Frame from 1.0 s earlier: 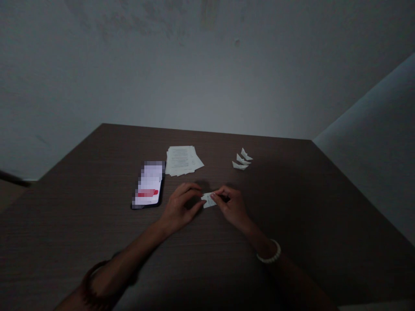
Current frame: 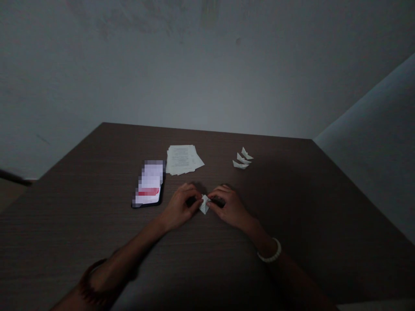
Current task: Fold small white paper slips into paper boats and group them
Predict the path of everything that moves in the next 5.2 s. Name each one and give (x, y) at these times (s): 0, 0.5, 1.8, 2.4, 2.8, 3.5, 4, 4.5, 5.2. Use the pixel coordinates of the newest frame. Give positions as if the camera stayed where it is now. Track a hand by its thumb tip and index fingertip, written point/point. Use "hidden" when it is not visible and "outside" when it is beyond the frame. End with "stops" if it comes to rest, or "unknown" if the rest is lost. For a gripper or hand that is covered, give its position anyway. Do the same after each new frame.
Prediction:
left hand: (203, 200)/(201, 204) (202, 206)/(202, 202) (196, 204)/(199, 208) (204, 205)/(206, 208) (200, 208)/(205, 210) (203, 211)/(203, 214) (203, 213)/(205, 211) (206, 213)/(202, 213) (208, 213)/(205, 214)
right hand: (207, 203)/(207, 200) (207, 204)/(210, 205) (210, 205)/(210, 207) (210, 205)/(211, 206) (212, 205)/(210, 208) (216, 208)/(207, 210) (216, 207)/(207, 209) (215, 209)/(207, 209) (211, 203)/(212, 206)

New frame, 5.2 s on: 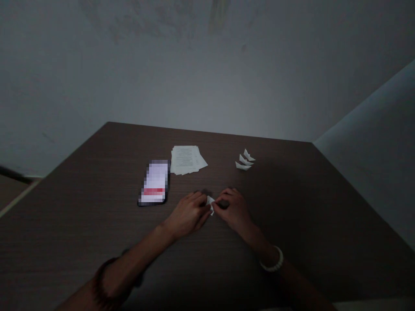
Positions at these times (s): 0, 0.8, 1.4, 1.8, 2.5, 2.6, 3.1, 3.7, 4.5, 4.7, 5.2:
left hand: (212, 211)/(209, 212) (211, 211)/(210, 211) (209, 213)/(211, 209) (204, 214)/(208, 210) (198, 215)/(205, 209) (198, 215)/(205, 209) (197, 215)/(205, 209) (205, 209)/(202, 212) (206, 208)/(208, 206) (206, 207)/(207, 207) (204, 202)/(203, 203)
right hand: (215, 202)/(216, 205) (219, 200)/(219, 202) (215, 200)/(217, 203) (215, 200)/(218, 203) (213, 201)/(218, 203) (213, 201)/(218, 203) (221, 198)/(222, 202) (215, 203)/(218, 200) (214, 212)/(218, 206) (214, 208)/(218, 208) (217, 202)/(218, 202)

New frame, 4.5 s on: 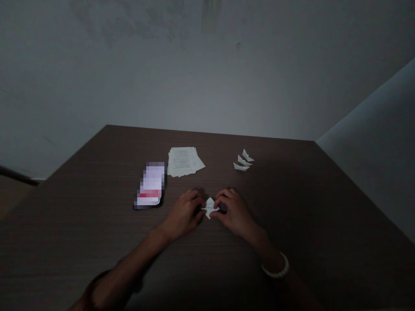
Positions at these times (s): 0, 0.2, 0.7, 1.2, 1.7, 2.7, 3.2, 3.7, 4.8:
right hand: (211, 215)/(215, 209) (211, 211)/(215, 211) (213, 206)/(215, 205) (213, 209)/(210, 210) (214, 212)/(209, 206) (213, 210)/(212, 210) stops

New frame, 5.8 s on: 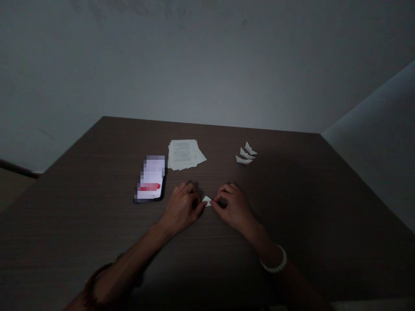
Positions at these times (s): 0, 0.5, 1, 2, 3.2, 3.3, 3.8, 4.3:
left hand: (206, 203)/(198, 207) (202, 204)/(200, 203) (198, 200)/(202, 200) (204, 207)/(208, 198) (205, 208)/(208, 198) (205, 207)/(208, 199) (201, 204)/(207, 201) (196, 204)/(208, 199)
right hand: (212, 201)/(215, 204) (213, 201)/(215, 204) (212, 201)/(214, 203) (216, 196)/(217, 198) (214, 198)/(212, 200) (214, 198)/(212, 200) (211, 201)/(213, 201) (205, 208)/(214, 201)

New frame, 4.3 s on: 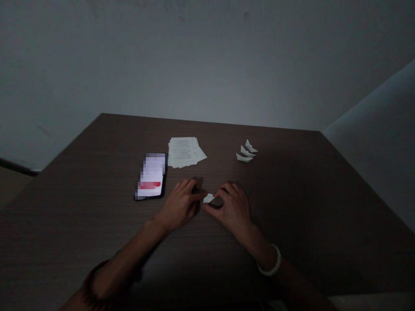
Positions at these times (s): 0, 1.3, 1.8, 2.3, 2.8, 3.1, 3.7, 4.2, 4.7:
left hand: (197, 201)/(209, 196) (206, 205)/(208, 197) (206, 205)/(209, 194) (203, 199)/(205, 196) (207, 199)/(207, 202) (206, 199)/(206, 203) (205, 196)/(210, 191) (207, 198)/(211, 195) (207, 199)/(210, 201)
right hand: (206, 205)/(214, 199) (219, 193)/(219, 196) (213, 199)/(214, 196) (211, 200)/(212, 199) (211, 199)/(211, 202) (211, 198)/(211, 202) (215, 196)/(210, 189) (210, 200)/(208, 196) (207, 205)/(207, 202)

